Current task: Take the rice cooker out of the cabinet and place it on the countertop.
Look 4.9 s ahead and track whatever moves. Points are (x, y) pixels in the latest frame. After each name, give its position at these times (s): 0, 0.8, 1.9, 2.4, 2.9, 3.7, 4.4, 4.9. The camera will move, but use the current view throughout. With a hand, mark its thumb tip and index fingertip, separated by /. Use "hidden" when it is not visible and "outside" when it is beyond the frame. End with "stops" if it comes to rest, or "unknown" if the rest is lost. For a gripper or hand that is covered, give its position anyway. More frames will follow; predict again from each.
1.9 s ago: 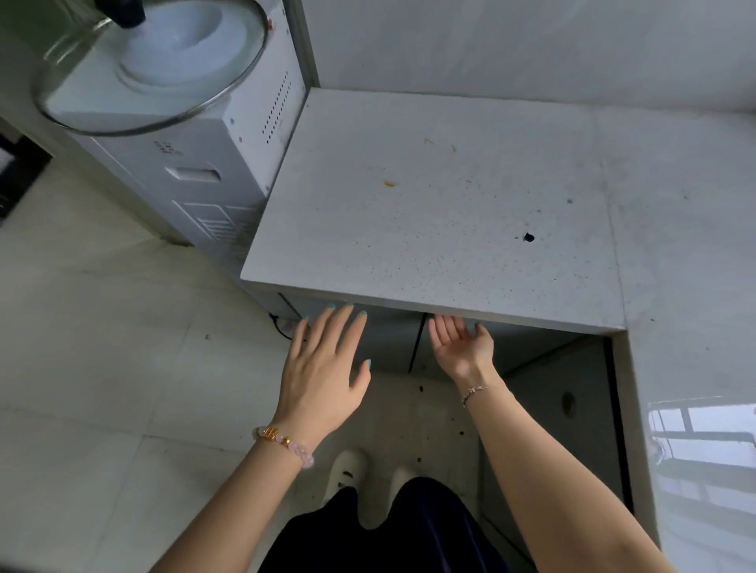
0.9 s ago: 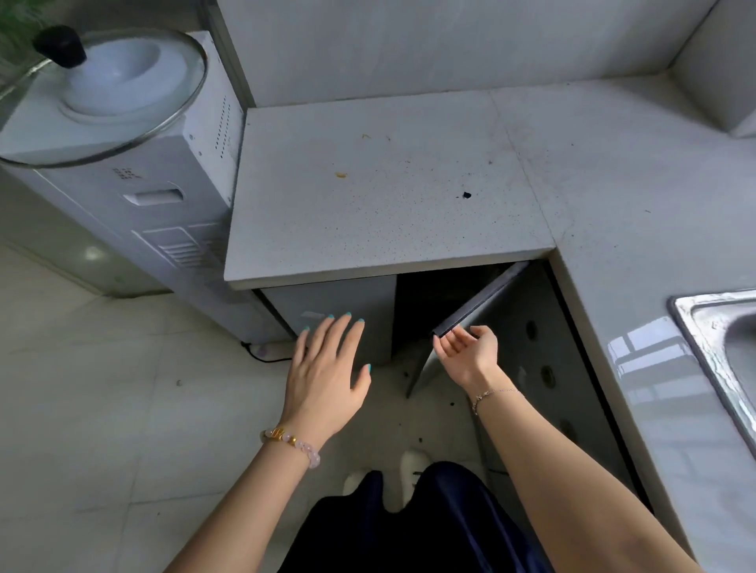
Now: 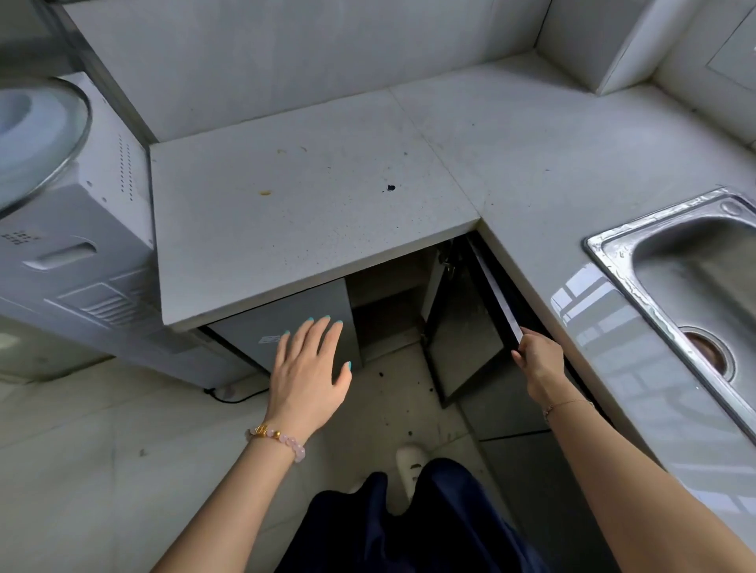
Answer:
plain grey cabinet door: (469, 325) (438, 313) (402, 292) stops
grey cabinet door with three vent holes: (510, 396) (510, 396) (510, 396) (510, 396) (510, 396) (491, 370) (379, 350) (366, 310)
left hand: (342, 367)/(332, 327) (333, 341)/(324, 296) (477, 294)/(474, 263) (525, 370)/(528, 375) (574, 408)/(596, 415) (528, 436)/(531, 439) (357, 363)/(341, 365) (308, 324)/(312, 315)
right hand: (521, 351)/(518, 331) (446, 347)/(435, 341) (550, 292)/(577, 267) (630, 414)/(690, 418) (660, 540)/(740, 570) outside (469, 487)/(541, 479) (419, 431)/(479, 422)

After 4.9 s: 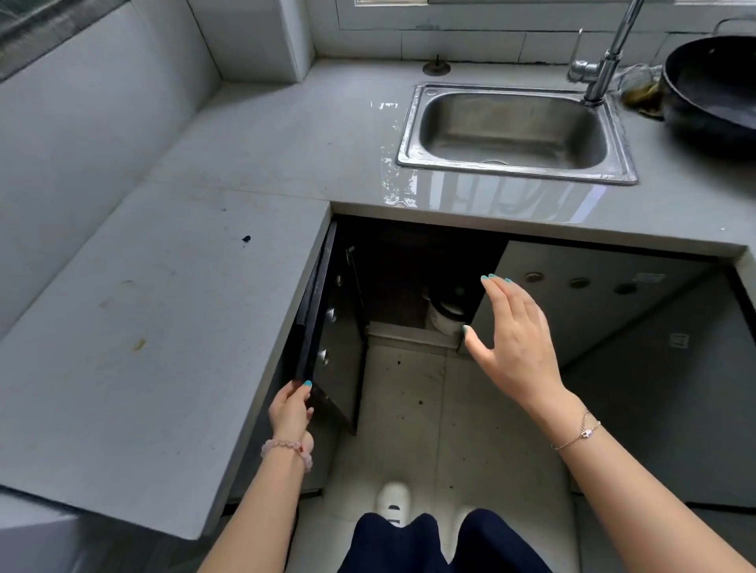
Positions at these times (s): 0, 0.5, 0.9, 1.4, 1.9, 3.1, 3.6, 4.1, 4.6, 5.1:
grey cabinet door with three vent holes: (573, 295) (573, 295) (573, 295) (573, 295) (573, 295) (605, 354) (660, 378) (690, 386) (688, 378) (688, 378)
left hand: (308, 387)/(300, 381) (327, 393)/(289, 380) (388, 315)/(377, 297) (430, 259)/(420, 228) (443, 238)/(433, 208) (475, 321)/(471, 285) (538, 358)/(516, 321) (577, 379)/(547, 339) (548, 369)/(521, 334) (477, 351)/(461, 327)
right hand: (469, 329)/(489, 281) (448, 314)/(467, 271) (467, 306)/(488, 266) (510, 281)/(518, 267) (541, 248)/(518, 239) (601, 382)/(612, 380) (746, 455)/(745, 453) outside (690, 430)/(717, 397) (555, 357)/(588, 323)

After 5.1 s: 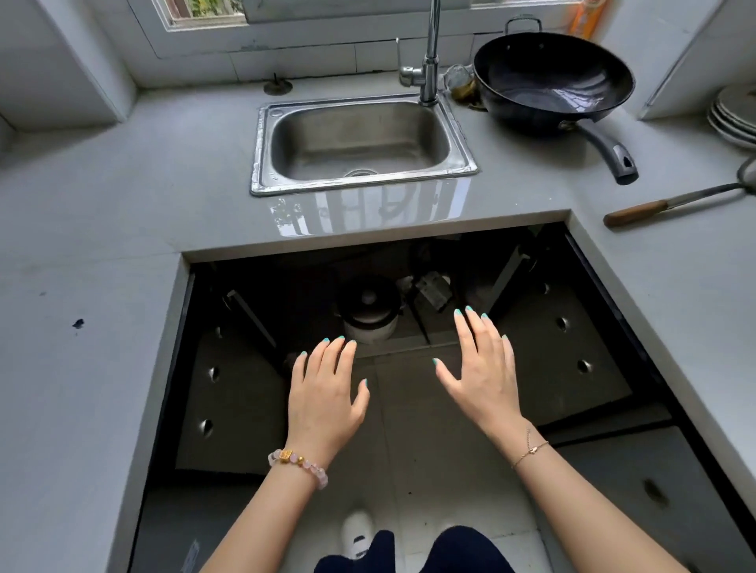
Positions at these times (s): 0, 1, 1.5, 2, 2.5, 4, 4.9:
all-metal spatula: (417, 319) (417, 319) (414, 321) (411, 321) (419, 325) (382, 275) (257, 274)
left hand: (362, 380)/(346, 356) (395, 385)/(388, 374) (384, 375)/(379, 366) (382, 373)/(377, 365) (379, 363)/(371, 354) (410, 324)/(418, 321) (285, 337)/(289, 323)
right hand: (439, 360)/(460, 317) (427, 368)/(439, 355) (424, 343)/(430, 340) (418, 341)/(419, 342) (432, 355)/(432, 355) (415, 340)/(409, 347) (363, 273)/(361, 241)

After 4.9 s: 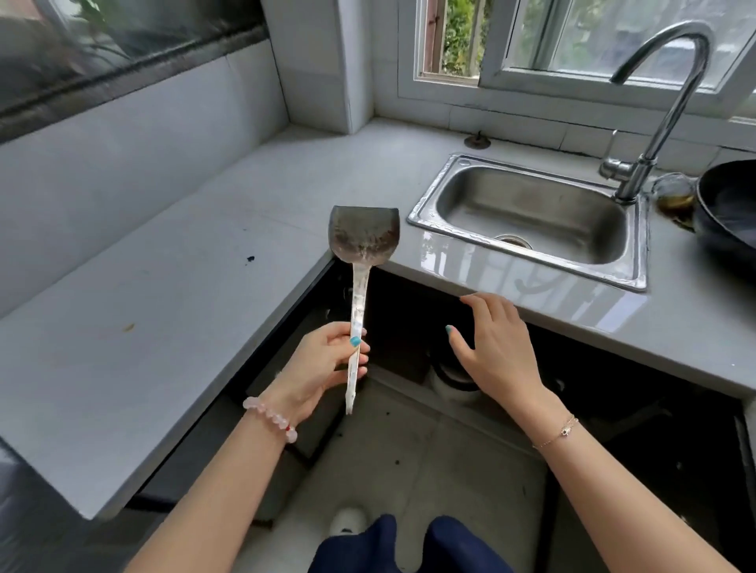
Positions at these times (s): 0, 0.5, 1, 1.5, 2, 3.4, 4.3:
all-metal spatula: (360, 284) (252, 251) (245, 251) (241, 251) (235, 253) stops
white rice cooker with steel lid: (451, 372) (451, 372) (451, 372) (451, 372) (451, 372) (451, 372) (453, 391)
left hand: (359, 342)/(368, 334) (235, 288)/(245, 281) (213, 278)/(223, 275) (201, 274)/(207, 275) (351, 300)/(359, 272) (415, 349)/(425, 352) (413, 378)/(417, 378)
right hand: (451, 327)/(465, 299) (378, 260)/(406, 233) (323, 242)/(351, 214) (318, 245)/(349, 222) (389, 304)/(419, 283) (509, 382)/(501, 380) (491, 393)/(497, 399)

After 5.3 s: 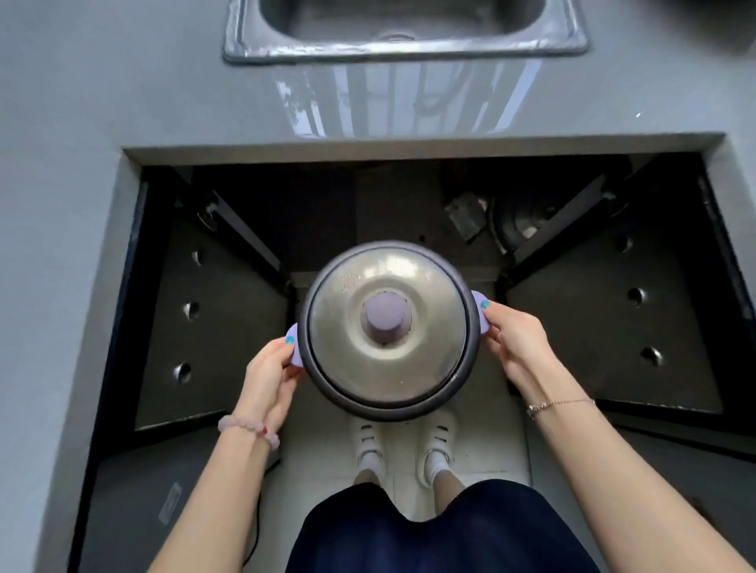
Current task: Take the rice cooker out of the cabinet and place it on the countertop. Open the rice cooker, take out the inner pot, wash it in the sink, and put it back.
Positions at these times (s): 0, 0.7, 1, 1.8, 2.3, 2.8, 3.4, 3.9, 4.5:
white rice cooker with steel lid: (389, 331) (426, 262) (483, 193) outside outside outside outside stops
left hand: (294, 342)/(304, 342) (219, 241)/(231, 266) (159, 142)/(179, 163) outside outside outside outside outside (234, 266)/(197, 228)
right hand: (479, 310)/(470, 301) (616, 190)/(595, 180) (680, 108)/(712, 134) outside outside outside outside outside (513, 142)/(538, 57)

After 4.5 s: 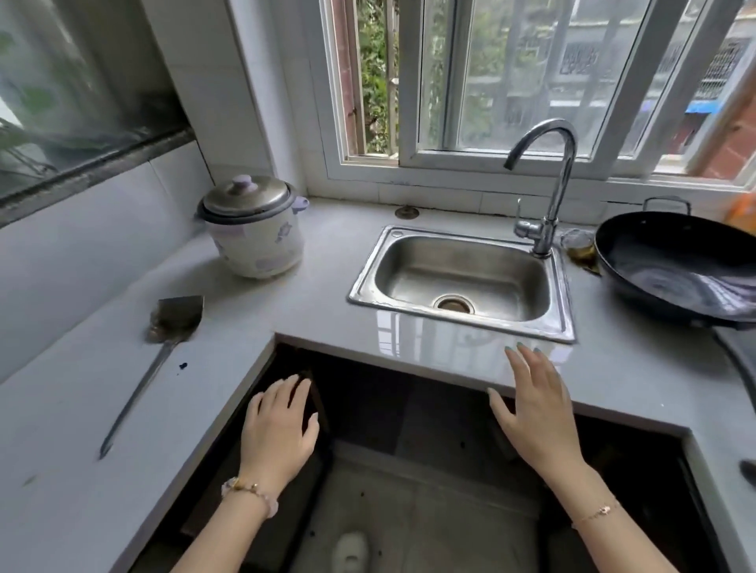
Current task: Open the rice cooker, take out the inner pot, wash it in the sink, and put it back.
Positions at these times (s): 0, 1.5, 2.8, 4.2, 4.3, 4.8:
grey cabinet door with three vent holes: (266, 455) (292, 462) (365, 430) (365, 430) (365, 430) hidden
grey cabinet door with three vent holes: (632, 508) (632, 508) outside (540, 478) (540, 478) hidden
left hand: (309, 420)/(300, 391) outside/(250, 564) (586, 538)/(607, 464) (319, 350)/(304, 305) (302, 327)/(287, 287) (216, 253)/(208, 225)
right hand: (492, 393)/(508, 352) (396, 526)/(423, 472) outside (432, 350)/(453, 303) (413, 329)/(432, 288) (297, 236)/(312, 209)

